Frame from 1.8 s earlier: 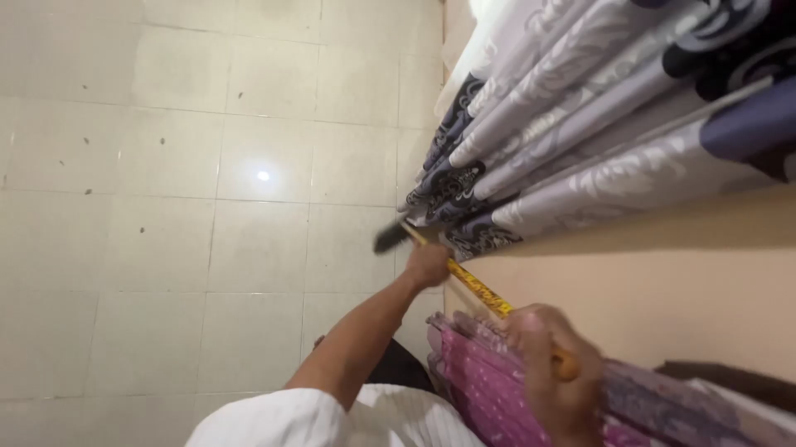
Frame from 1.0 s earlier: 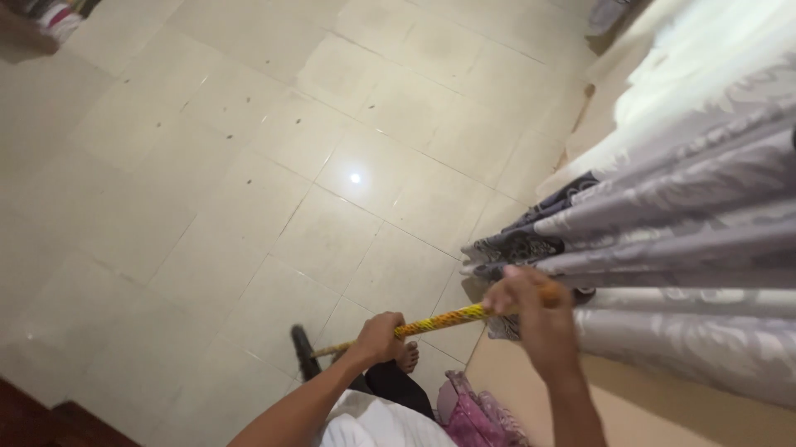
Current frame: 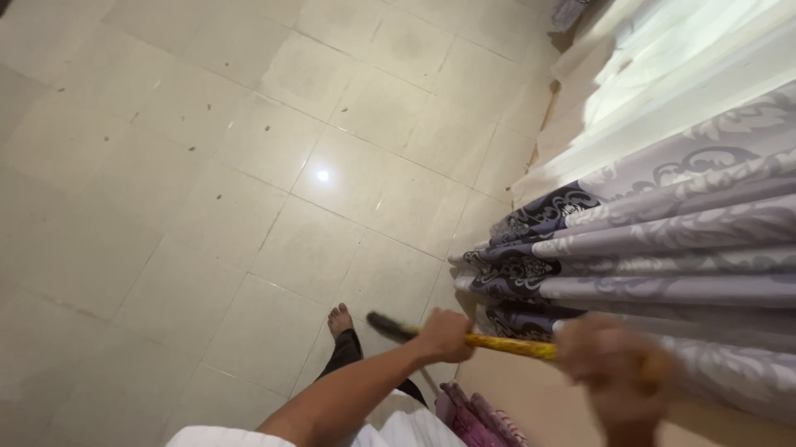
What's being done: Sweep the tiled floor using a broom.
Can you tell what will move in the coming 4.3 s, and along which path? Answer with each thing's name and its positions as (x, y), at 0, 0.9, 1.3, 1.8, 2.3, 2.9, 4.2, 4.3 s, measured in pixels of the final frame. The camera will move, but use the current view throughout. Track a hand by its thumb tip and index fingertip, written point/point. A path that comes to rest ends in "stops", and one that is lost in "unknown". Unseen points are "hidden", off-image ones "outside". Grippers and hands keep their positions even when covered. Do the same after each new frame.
broom with yellow patterned handle: (479, 340) (516, 361) (484, 286) (568, 289) (586, 169) (372, 281) (288, 286) (303, 249)
left hand: (470, 345)/(467, 341) (510, 365)/(496, 357) (486, 289)/(477, 279) (549, 312)/(543, 302) (567, 199)/(563, 196) (366, 296)/(362, 291) (302, 301)/(301, 296) (320, 259)/(319, 256)

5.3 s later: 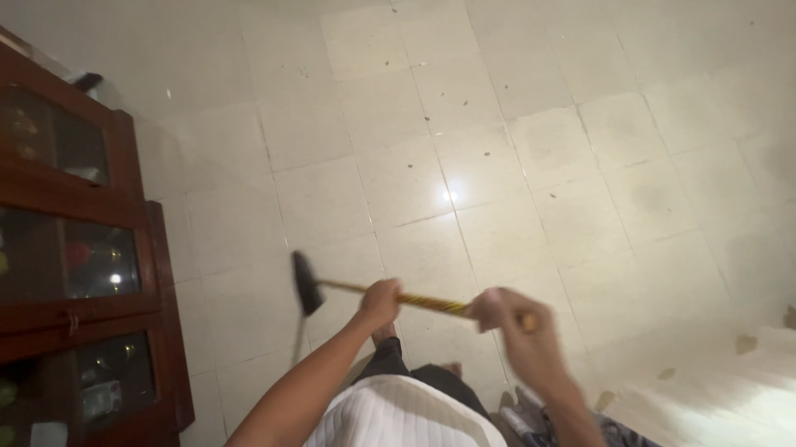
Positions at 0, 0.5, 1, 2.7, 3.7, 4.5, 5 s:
broom with yellow patterned handle: (410, 299) (521, 253) (395, 244) (538, 131) (453, 69) (420, 67) outside
left hand: (396, 297)/(397, 293) (508, 249)/(511, 244) (381, 256)/(383, 251) (518, 149)/(519, 141) (458, 96)/(460, 95) (420, 112)/(421, 111) (420, 58)/(424, 58)
right hand: (490, 292)/(474, 317) (622, 292)/(614, 318) (485, 206)/(468, 233) (712, 84)/(743, 90) (511, 3)/(508, 40) outside outside

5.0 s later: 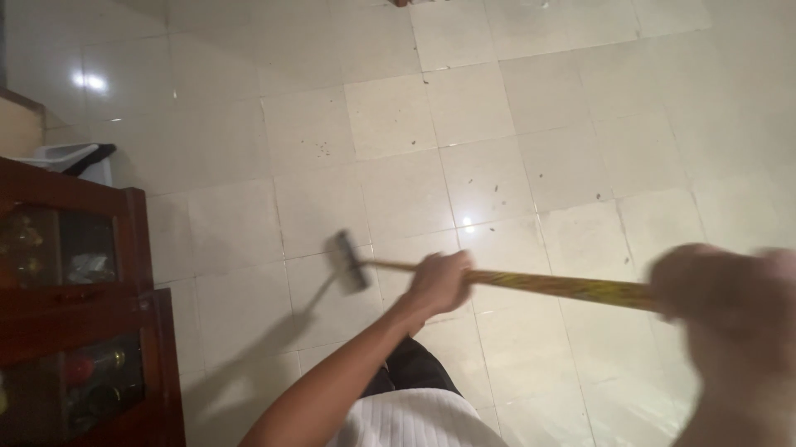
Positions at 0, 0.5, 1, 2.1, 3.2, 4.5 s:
broom with yellow patterned handle: (483, 277) (457, 255) (491, 189) (399, 125) (414, 41) (266, 9)
left hand: (460, 280)/(465, 279) (449, 257)/(447, 259) (488, 208)/(490, 203) (419, 159)/(415, 159) (422, 95)/(423, 94) (282, 70)/(283, 69)
right hand: (717, 299)/(680, 316) (550, 231)/(527, 263) (717, 207)/(708, 237) (475, 44)/(467, 86) outside outside

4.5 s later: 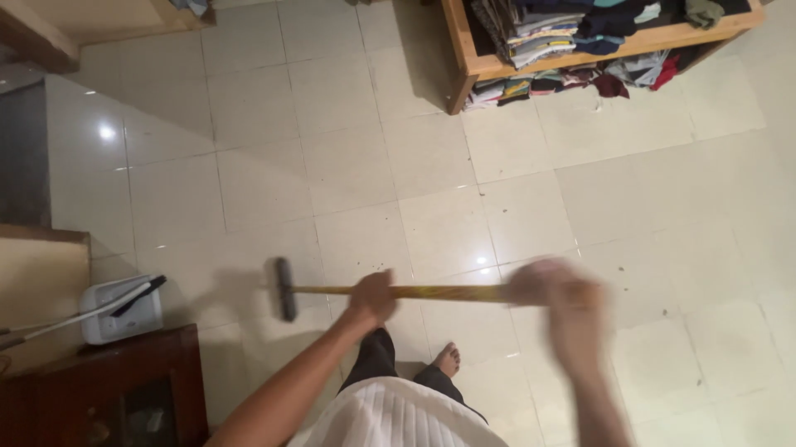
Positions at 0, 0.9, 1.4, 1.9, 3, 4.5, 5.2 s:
broom with yellow patterned handle: (408, 292) (458, 251) (482, 218) (563, 169) (517, 81) (472, 70) (661, 31)
left hand: (394, 296)/(391, 288) (447, 260)/(440, 259) (471, 230)/(457, 234) (535, 187)/(541, 186) (508, 124)/(506, 126) (447, 118)/(444, 120) (620, 89)/(603, 93)
right hand: (549, 271)/(526, 294) (674, 250)/(637, 286) (578, 198)/(552, 224) (792, 174)/(763, 208) (676, 4)/(651, 23) (594, 6)/(565, 32) outside

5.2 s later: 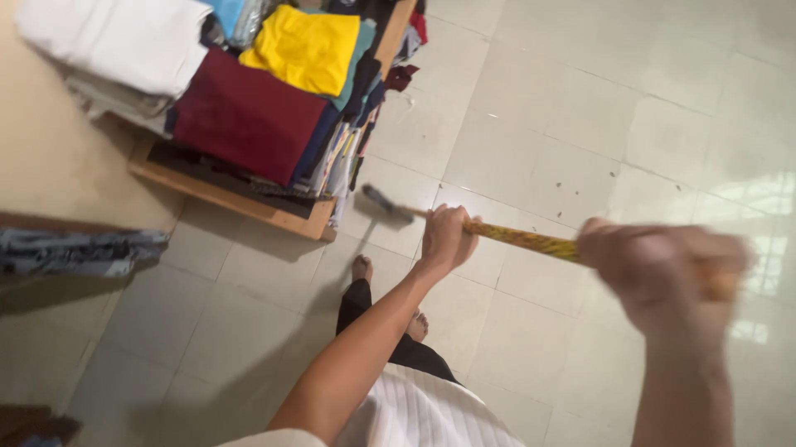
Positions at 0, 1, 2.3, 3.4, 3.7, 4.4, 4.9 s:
broom with yellow patterned handle: (483, 230) (506, 224) (526, 359) (560, 423) (536, 331) outside (603, 303)
left hand: (473, 218)/(464, 231) (497, 225)/(485, 221) (492, 357)/(493, 354) (514, 399)/(513, 399) (502, 312)/(504, 310) outside (707, 293)/(668, 290)

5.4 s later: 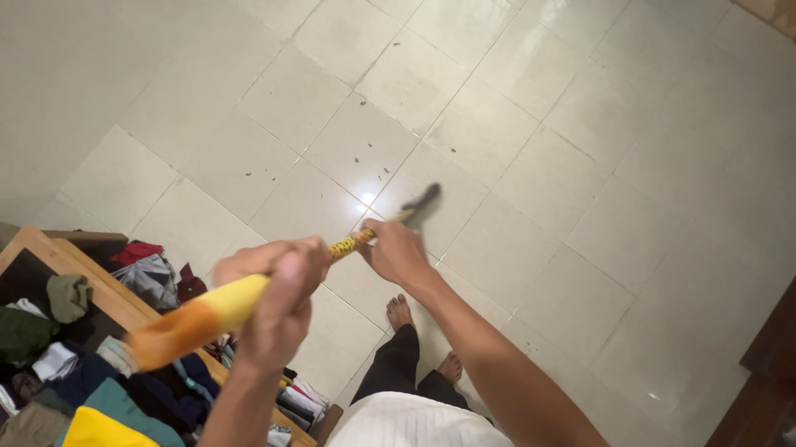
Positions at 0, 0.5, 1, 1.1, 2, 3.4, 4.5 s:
broom with yellow patterned handle: (356, 240) (489, 273) (333, 218) (315, 207) (473, 187) (470, 127) (514, 142)
left hand: (298, 257)/(295, 305) (453, 219)/(439, 242) (282, 192)/(281, 244) (250, 195)/(253, 249) (451, 129)/(449, 163) (472, 35)/(467, 73) (512, 57)/(508, 84)
right hand: (359, 243)/(364, 239) (491, 283)/(504, 289) (347, 231)/(351, 228) (328, 219)/(332, 216) (467, 212)/(468, 213) (449, 163)/(452, 162) (508, 176)/(515, 176)

